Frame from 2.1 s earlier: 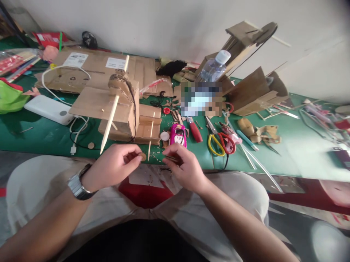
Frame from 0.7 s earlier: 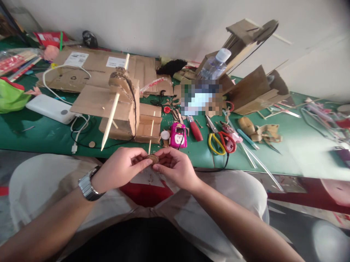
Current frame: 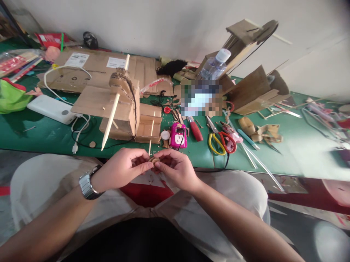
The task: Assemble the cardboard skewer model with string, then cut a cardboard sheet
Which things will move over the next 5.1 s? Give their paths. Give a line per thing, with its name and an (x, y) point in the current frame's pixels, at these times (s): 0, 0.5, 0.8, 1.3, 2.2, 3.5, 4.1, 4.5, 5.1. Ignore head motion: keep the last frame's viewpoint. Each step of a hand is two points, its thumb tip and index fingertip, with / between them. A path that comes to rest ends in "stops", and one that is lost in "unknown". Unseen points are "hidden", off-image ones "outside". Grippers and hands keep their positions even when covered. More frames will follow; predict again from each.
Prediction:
left hand: (154, 164)/(148, 168) (151, 150)/(144, 161) (154, 152)/(148, 160) (154, 151)/(150, 159) (155, 163)/(149, 170) (150, 165)/(153, 164) (153, 150)/(151, 159) stops
right hand: (155, 164)/(154, 156) (154, 164)/(152, 156) (154, 162)/(151, 156) (154, 162)/(151, 156) (157, 163)/(155, 159) (158, 167)/(157, 164) (153, 163)/(151, 160) (153, 163)/(151, 161) (156, 163)/(153, 164)

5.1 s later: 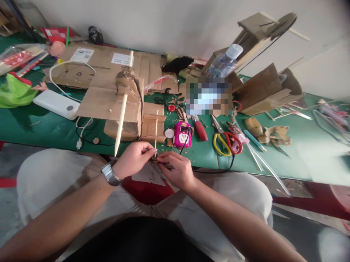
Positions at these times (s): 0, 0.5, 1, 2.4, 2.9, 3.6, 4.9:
small cardboard disc: (155, 160) (155, 159) (156, 158) (156, 153) (156, 152) (156, 150) (155, 144)
left hand: (159, 149)/(155, 156) (158, 149)/(154, 157) (154, 154)/(156, 157) (153, 154)/(161, 149) (152, 155)/(159, 151) (152, 151)/(159, 148) (153, 149)/(159, 141)
right hand: (160, 162)/(157, 163) (159, 161)/(157, 161) (160, 160)/(161, 158) (163, 157)/(163, 133) (161, 155)/(159, 132) (163, 151)/(160, 132) (162, 150)/(162, 128)

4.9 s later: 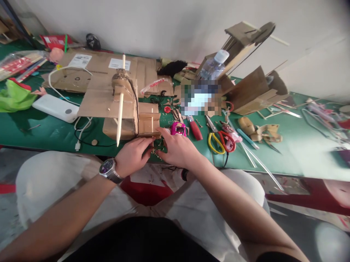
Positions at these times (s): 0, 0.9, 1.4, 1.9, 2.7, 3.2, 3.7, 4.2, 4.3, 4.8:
cardboard tower model with skewers: (123, 109) (124, 109) (123, 110) (124, 108) (122, 112) (118, 114) (115, 114) stops
small cardboard disc: hidden hidden hidden (171, 152) (154, 160) (154, 159) stops
left hand: (150, 148)/(155, 141) (147, 145)/(149, 141) (147, 141)/(145, 128) (152, 146)/(151, 151) (157, 149)/(152, 156) stops
right hand: (158, 149)/(158, 128) (155, 143)/(156, 137) (155, 141)/(155, 136) (169, 153)/(164, 150) (160, 158)/(159, 166) (159, 157)/(159, 165) (160, 157)/(160, 164) (161, 157)/(160, 163) (161, 157)/(161, 162) (160, 157)/(159, 159)

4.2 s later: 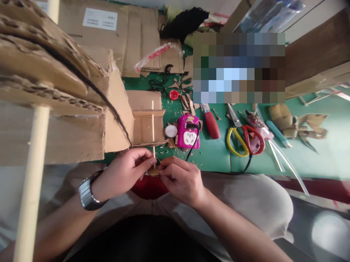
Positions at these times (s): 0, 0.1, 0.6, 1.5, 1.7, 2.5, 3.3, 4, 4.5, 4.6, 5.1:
cardboard tower model with skewers: (85, 113) (84, 113) (85, 112) (89, 110) (90, 110) (83, 113) (84, 119) (84, 113) (85, 109) (86, 108) (91, 104)
right hand: (163, 169)/(163, 178) (164, 169)/(164, 178) (162, 169)/(162, 174) (157, 168)/(158, 168) (158, 170)/(158, 169) (162, 169)/(160, 174) (161, 167)/(159, 171) (160, 166)/(160, 169) (153, 169)/(158, 171) (152, 169)/(159, 171) (150, 175)/(161, 164)

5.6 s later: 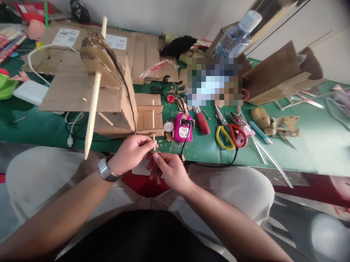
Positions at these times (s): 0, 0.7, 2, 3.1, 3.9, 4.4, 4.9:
cardboard tower model with skewers: (112, 98) (112, 100) (113, 101) (116, 99) (114, 99) (112, 105) (108, 107)
small cardboard disc: (154, 153) (157, 153) (156, 152) (156, 152) (123, 155) (112, 154) (114, 152)
left hand: (158, 141)/(156, 150) (162, 143)/(158, 154) (159, 142)/(157, 148) (158, 141)/(157, 147) (128, 155)/(127, 150) (114, 157)/(111, 154) (119, 153)/(117, 152)
right hand: (153, 152)/(150, 166) (156, 148)/(152, 159) (154, 151)/(149, 158) (155, 154)/(153, 166) (152, 123)/(151, 119) (146, 128)/(148, 127) (144, 130)/(145, 129)

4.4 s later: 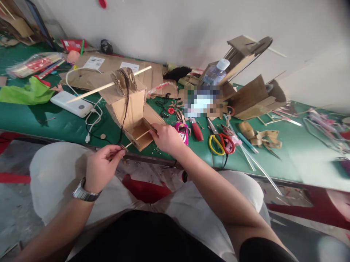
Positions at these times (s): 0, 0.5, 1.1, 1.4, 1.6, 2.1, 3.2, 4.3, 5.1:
cardboard tower model with skewers: (127, 111) (124, 113) (124, 113) (123, 113) (122, 112) (124, 112) (132, 111) (139, 106) (140, 105)
left hand: (125, 151)/(122, 150) (129, 148)/(126, 148) (130, 147)/(128, 149) (118, 145)/(117, 145) (112, 142)/(113, 142) (124, 149)/(115, 139) (130, 141)/(126, 137) (131, 135)/(131, 134) (139, 143)/(140, 124)
right hand: (151, 131)/(152, 131) (149, 132)/(150, 133) (151, 130)/(150, 129) (151, 134)/(146, 135) (148, 136)/(143, 137) (147, 138)/(145, 135) (141, 144)/(143, 134) (155, 131)/(145, 131) (162, 123)/(150, 119)

